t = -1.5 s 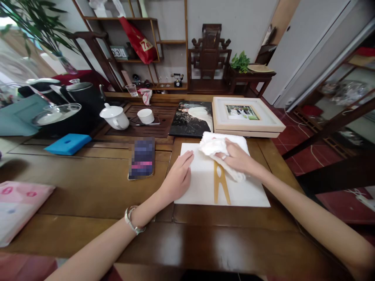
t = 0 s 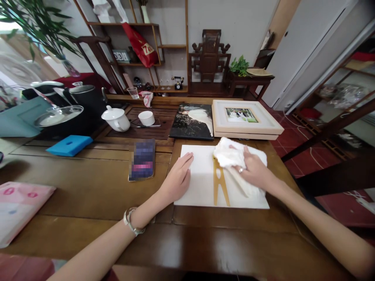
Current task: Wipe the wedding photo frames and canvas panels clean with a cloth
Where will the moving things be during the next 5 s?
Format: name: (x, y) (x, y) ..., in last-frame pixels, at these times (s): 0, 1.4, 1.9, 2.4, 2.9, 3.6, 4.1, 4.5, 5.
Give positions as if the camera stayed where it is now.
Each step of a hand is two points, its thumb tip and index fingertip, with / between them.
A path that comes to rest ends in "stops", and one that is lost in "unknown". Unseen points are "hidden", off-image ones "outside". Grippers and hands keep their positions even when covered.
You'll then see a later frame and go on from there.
white cleaning cloth: (240, 162) (232, 163) (215, 183) (222, 192) (236, 158) (243, 154) (258, 212) (239, 152) (238, 182)
right hand: (234, 164)/(226, 161) (224, 176)/(215, 158) (209, 198)/(198, 178) (243, 217)/(208, 193) (240, 177)/(221, 157) (243, 170)/(230, 151) (284, 238)/(237, 208) (235, 164)/(226, 148) (244, 199)/(225, 175)

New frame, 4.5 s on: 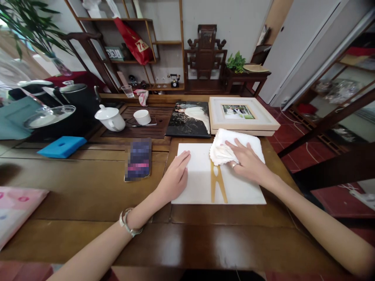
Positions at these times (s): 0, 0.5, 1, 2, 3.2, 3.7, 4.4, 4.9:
white cleaning cloth: (236, 149) (235, 178) (223, 172) (214, 200) (191, 145) (228, 149) (214, 156) (210, 194)
right hand: (232, 161)/(223, 145) (240, 196)/(222, 172) (222, 197)/(201, 176) (198, 227)/(192, 190) (182, 141)/(191, 145) (221, 148)/(216, 147) (210, 168)/(202, 152) (205, 216)/(194, 187)

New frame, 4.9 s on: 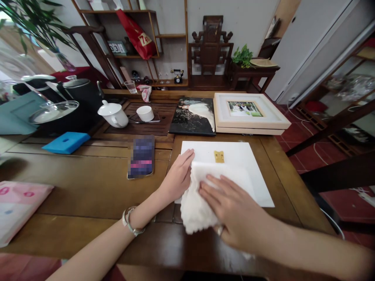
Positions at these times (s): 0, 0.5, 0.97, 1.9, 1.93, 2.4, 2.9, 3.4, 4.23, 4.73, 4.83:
white cleaning cloth: (216, 195) (246, 167) (245, 160) (237, 151) (236, 151) (225, 188) (220, 191) (216, 152) (246, 149) (258, 179) (249, 162)
right hand: (210, 218)/(198, 188) (249, 185)/(231, 168) (246, 169)/(230, 156) (230, 159)/(219, 154) (228, 159)/(217, 153) (232, 209)/(208, 183) (205, 220)/(196, 192) (209, 152)/(206, 154) (243, 144)/(238, 141) (254, 180)/(252, 181) (244, 162)/(242, 165)

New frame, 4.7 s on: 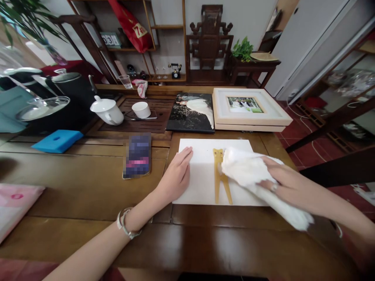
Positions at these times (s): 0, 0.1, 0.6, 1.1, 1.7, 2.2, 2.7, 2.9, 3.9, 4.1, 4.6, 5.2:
white cleaning cloth: (259, 178) (250, 161) (226, 201) (217, 188) (236, 159) (242, 165) (271, 219) (265, 204) (264, 194) (247, 153) (253, 153) (205, 149)
right hand: (256, 179)/(252, 181) (245, 161)/(242, 164) (228, 229)/(203, 200) (205, 221)/(194, 190) (236, 179)/(221, 169) (246, 178)/(227, 164) (298, 248)/(247, 216) (294, 227)/(252, 201) (279, 209)/(247, 178) (243, 160)/(235, 145) (248, 159)/(244, 156) (193, 141)/(203, 143)

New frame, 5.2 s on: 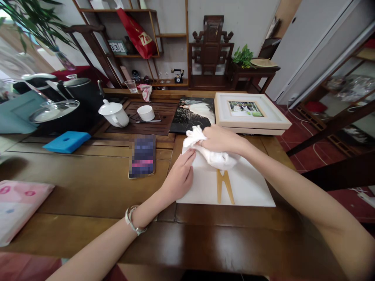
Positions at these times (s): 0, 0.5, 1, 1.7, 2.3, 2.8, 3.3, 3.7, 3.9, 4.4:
white cleaning cloth: (208, 150) (220, 152) (220, 207) (224, 191) (254, 156) (250, 154) (232, 202) (253, 157) (249, 195) (208, 158)
left hand: (192, 166)/(201, 153) (191, 167)/(200, 153) (191, 169)/(200, 153) (192, 167)/(199, 153) (192, 166)/(199, 153) (192, 166)/(199, 153) (192, 166)/(199, 153) (192, 166)/(199, 153) (193, 167)/(200, 153) (178, 152)/(183, 148)
right hand: (196, 142)/(205, 144) (212, 147)/(217, 150) (212, 235)/(197, 201) (228, 216)/(207, 189) (256, 168)/(243, 154) (249, 166)/(236, 148) (245, 232)/(213, 203) (251, 166)/(239, 155) (264, 225)/(231, 192) (205, 179)/(192, 161)

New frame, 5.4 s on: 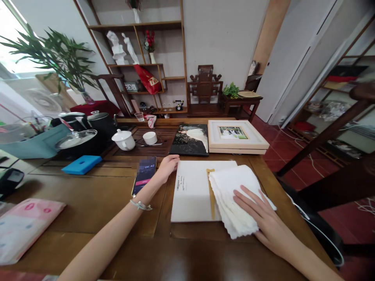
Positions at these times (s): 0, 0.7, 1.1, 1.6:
white cleaning cloth: (239, 195) (242, 194) (238, 185) (241, 212)
white wedding photo panel with gold stand: (211, 190) (203, 207) (219, 214) (185, 172)
left hand: (180, 159)/(180, 157) (172, 181)/(173, 179) (166, 196)/(165, 189) (151, 153)/(154, 140)
right hand: (259, 221)/(235, 199) (252, 214)/(244, 194) (249, 225)/(250, 193) (227, 166)/(220, 159)

